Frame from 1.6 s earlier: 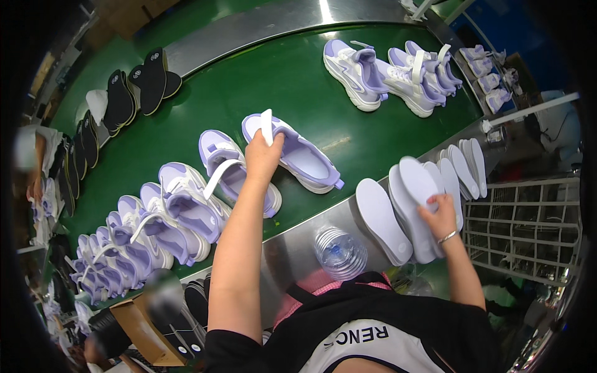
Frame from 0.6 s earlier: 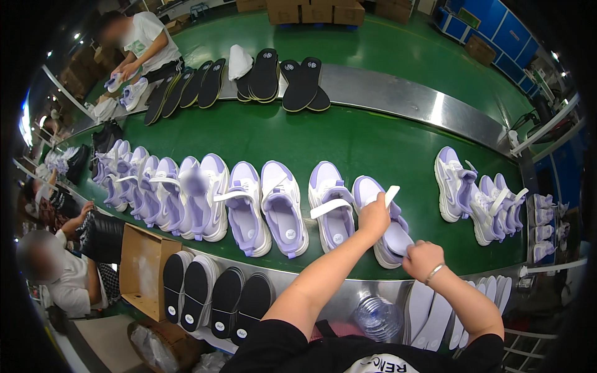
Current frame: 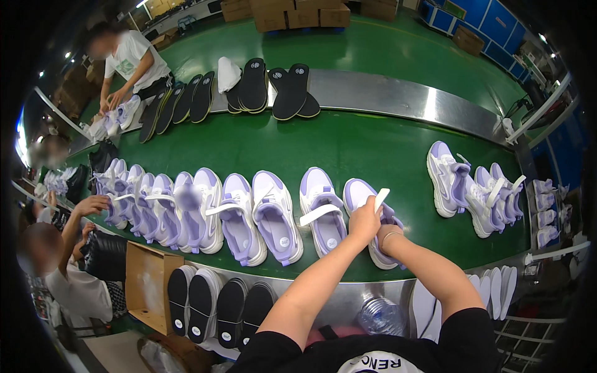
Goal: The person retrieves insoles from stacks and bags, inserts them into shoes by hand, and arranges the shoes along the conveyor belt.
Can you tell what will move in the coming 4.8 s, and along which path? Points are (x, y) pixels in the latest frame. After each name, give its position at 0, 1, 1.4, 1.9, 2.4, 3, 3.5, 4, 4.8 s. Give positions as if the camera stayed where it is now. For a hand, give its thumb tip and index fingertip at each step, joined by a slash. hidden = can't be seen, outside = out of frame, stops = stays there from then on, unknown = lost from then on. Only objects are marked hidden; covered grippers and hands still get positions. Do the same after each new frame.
white and purple sneaker: (372, 222) (352, 221) (342, 215) stops
white and purple sneaker: (446, 178) (446, 178) (444, 193) (460, 209) (466, 214) (467, 215) (465, 213) (457, 205) (503, 249)
pale lavender insole: (387, 227) (354, 241) (346, 229) (346, 229) (346, 229) (346, 229) (346, 229) (346, 229) hidden
pair of black and lime insoles: (293, 92) (293, 92) (293, 92) (299, 93) (310, 91) (310, 91) (317, 91) (360, 102) (482, 249)
stack of black insoles: (251, 86) (251, 86) (251, 86) (251, 86) (261, 86) (267, 90) (280, 88) stops
left hand: (381, 207)/(374, 201) (339, 216)/(343, 192) (338, 154)/(327, 141) (288, 111)/(278, 117) (267, 99)/(251, 122) (265, 108)/(255, 115) (328, 108)/(319, 118) (348, 102)/(351, 90) (477, 247)/(466, 200)
right hand: (381, 245)/(380, 240) (416, 214)/(415, 206) (466, 222)/(471, 215) (474, 250)/(479, 239) (477, 255)/(483, 241) (478, 255)/(486, 239) (474, 254)/(481, 242) (470, 244)/(475, 235) (511, 242)/(508, 209)

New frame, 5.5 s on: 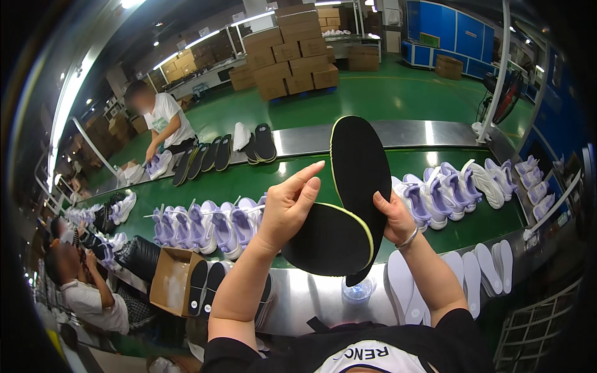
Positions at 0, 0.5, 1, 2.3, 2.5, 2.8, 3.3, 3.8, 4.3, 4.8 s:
pair of black and lime insoles: (347, 207) (339, 203) (320, 172) (379, 244) (388, 249) (386, 258) (396, 284) (401, 288) (387, 257) (409, 256)
thin white elastic band: hidden hidden hidden hidden hidden hidden hidden hidden (423, 336) (427, 285)
left hand: (319, 183)/(320, 166) (296, 169)/(304, 171) (293, 162)/(304, 167) (358, 244)/(370, 238) (372, 250)/(381, 239) (371, 265)/(381, 252) (389, 284)/(400, 274) (392, 290)/(405, 279) (370, 272)/(375, 258) (402, 264)/(407, 258)
right hand: (375, 193)/(365, 178) (373, 197)/(361, 184) (340, 206)/(344, 174) (373, 349)/(366, 348) (374, 356)/(373, 354) (387, 348)/(387, 350) (388, 342)/(385, 340) (391, 348)/(388, 346) (424, 334)/(419, 331) (410, 256)/(405, 242)

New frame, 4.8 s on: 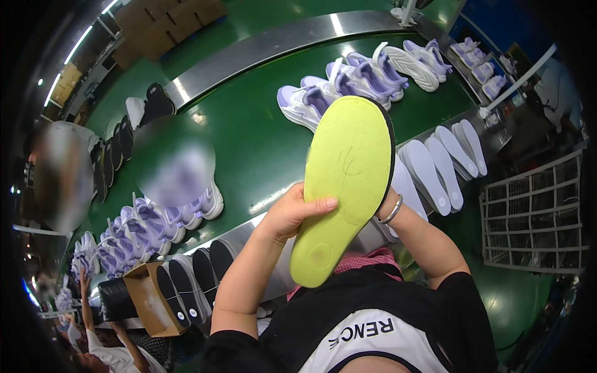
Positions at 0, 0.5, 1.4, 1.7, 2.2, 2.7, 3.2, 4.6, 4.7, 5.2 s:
pair of black and lime insoles: (341, 186) (300, 187) (283, 197) (290, 148) (298, 98) (279, 110) (270, 137) (218, 73) stops
stack of black insoles: (159, 104) (159, 104) (159, 104) (159, 104) (159, 104) (159, 104) (159, 104) (167, 97) (165, 99) (184, 87)
thin white elastic band: (378, 195) (351, 131) (291, 148) (283, 141) (301, 100) (289, 114) (282, 121) (209, 71) stops
left hand: (336, 202)/(341, 186) (285, 196)/(286, 156) (272, 177)/(255, 148) (265, 144)/(227, 126) (231, 147)/(241, 137) (239, 127)/(217, 129) (226, 127)/(232, 114) (174, 106)/(162, 128) (174, 110)/(163, 127) (191, 101)/(179, 113)
right hand: (345, 181)/(333, 163) (363, 127)/(359, 134) (333, 141)/(333, 144) (322, 155)/(318, 136) (296, 116)/(289, 100) (279, 115)/(273, 106) (290, 98)/(281, 81) (321, 115)/(315, 106) stops

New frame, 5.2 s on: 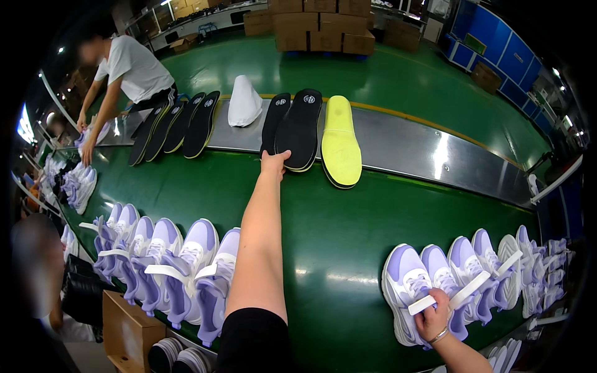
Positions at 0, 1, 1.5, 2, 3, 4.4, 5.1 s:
white and purple sneaker: (409, 294) (414, 312) (414, 312) (414, 312) (398, 328) (391, 323) (386, 332)
pale lavender insole: hidden outside outside outside outside (410, 342) (397, 353)
stack of black insoles: (295, 130) (353, 155) stops
left hand: (290, 153)/(267, 151) (401, 334)/(389, 325) (409, 357)/(392, 331) outside (415, 303)/(407, 309) (395, 331)/(402, 312) (377, 327)/(381, 311)
right hand: (419, 313)/(423, 303) (470, 354)/(478, 340) outside outside outside (400, 350)/(396, 335) outside/(409, 367)

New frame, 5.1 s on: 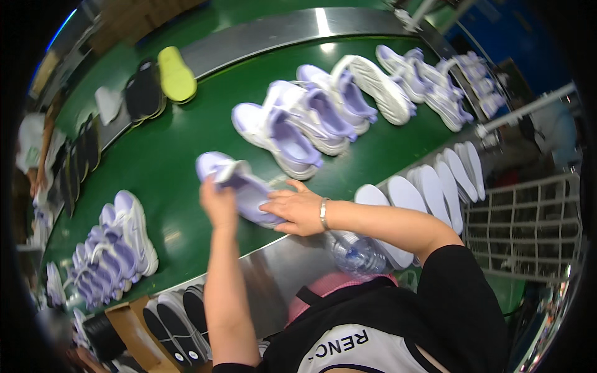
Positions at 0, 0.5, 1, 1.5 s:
white and purple sneaker: (241, 189) (210, 193) stops
white and purple sneaker: (277, 140) (276, 142) (278, 160) (286, 167)
pale lavender insole: (254, 200) (237, 206) (221, 212) (221, 212)
pale lavender insole: (410, 200) (410, 210) (388, 185) (326, 172)
left hand: (224, 188)/(216, 173) (275, 130)/(248, 108) (270, 145)/(258, 146) (280, 156)/(272, 147)
right hand: (281, 224)/(263, 207) (407, 228)/(417, 213) (384, 182)/(381, 186) (319, 175)/(326, 174)

